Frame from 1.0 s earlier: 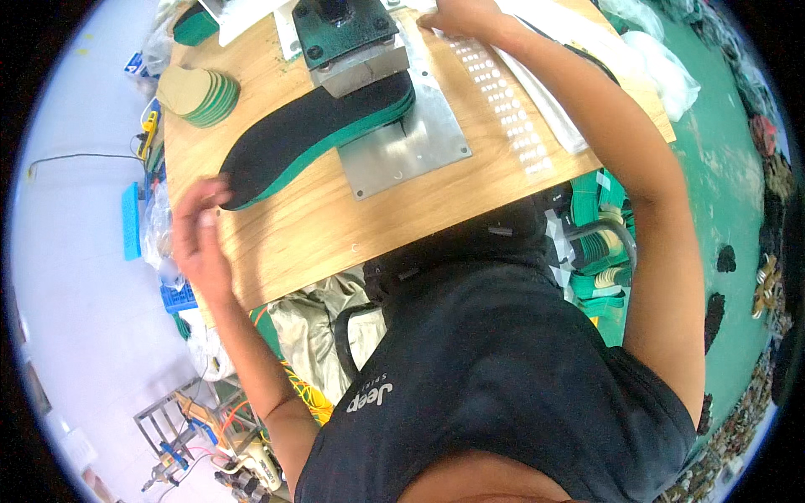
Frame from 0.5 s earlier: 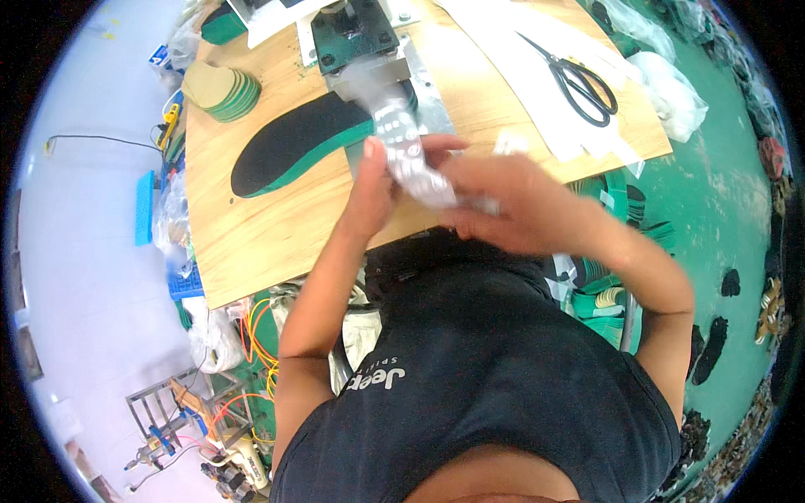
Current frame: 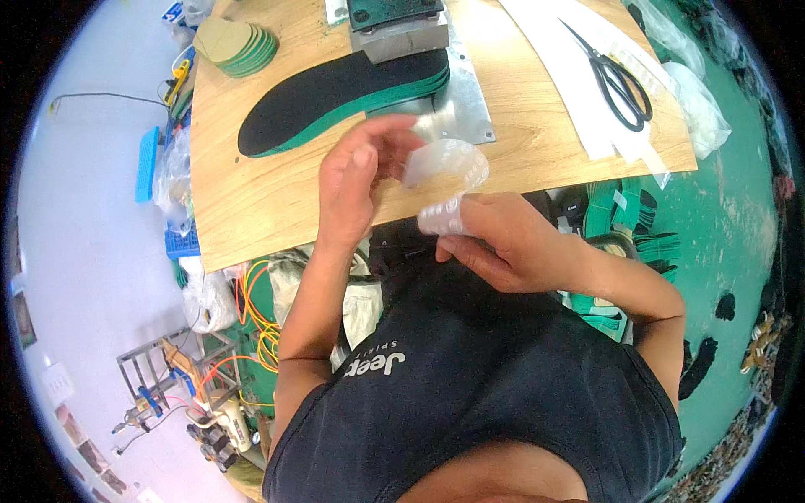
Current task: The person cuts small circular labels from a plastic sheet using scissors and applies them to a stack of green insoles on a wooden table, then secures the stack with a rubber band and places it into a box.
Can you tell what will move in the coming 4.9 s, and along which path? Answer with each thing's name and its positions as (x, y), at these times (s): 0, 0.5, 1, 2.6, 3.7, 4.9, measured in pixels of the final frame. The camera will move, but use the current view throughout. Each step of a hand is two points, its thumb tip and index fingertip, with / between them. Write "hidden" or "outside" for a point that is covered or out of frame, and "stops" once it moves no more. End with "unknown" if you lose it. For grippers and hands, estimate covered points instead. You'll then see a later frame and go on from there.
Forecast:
translucent plastic strip of white labels: (450, 163) (423, 152) (373, 142) (458, 143) (458, 142) (457, 149)
stack of black and green insoles: (340, 104) (340, 104) (340, 104) (356, 94) (354, 91) (355, 97)
black insole with tan underside: (335, 88) (335, 88) (335, 88) (350, 80) stops
left hand: (351, 131)/(402, 128) (372, 167)/(405, 167) (327, 108)/(330, 105) (370, 100)/(357, 52) stops
right hand: (449, 253)/(458, 234) (429, 273)/(436, 263) (374, 162)/(372, 176) (430, 84)/(421, 100) stops

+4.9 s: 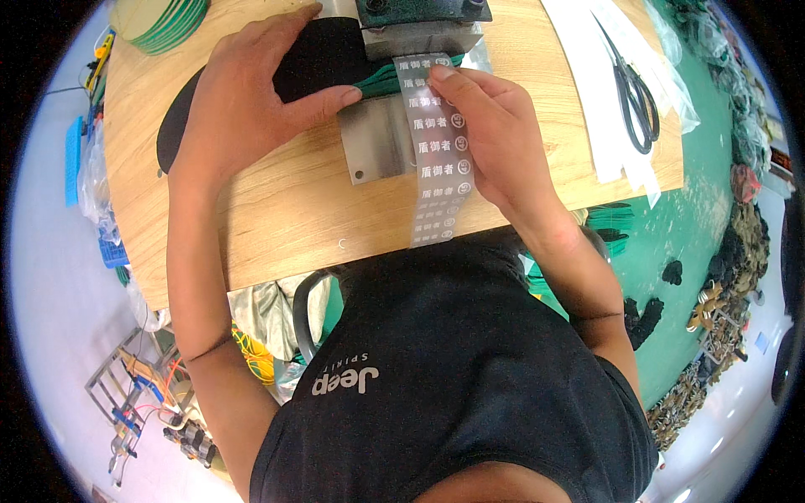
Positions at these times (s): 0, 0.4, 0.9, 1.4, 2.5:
translucent plastic strip of white labels: (436, 138) (432, 132) (477, 132) (439, 136) (467, 140)
black insole with tan underside: (312, 60) (307, 60) (230, 25) (257, 29) (312, 50)
left hand: (336, 88)/(315, 12) (325, 85)/(312, 36) (252, 58)/(254, 62) (262, 65)/(259, 70) (336, 88)/(312, 14)
right hand: (441, 65)/(421, 95) (442, 72)/(422, 94) (504, 54)/(484, 69) (437, 70)/(423, 97) (484, 72)/(462, 95)

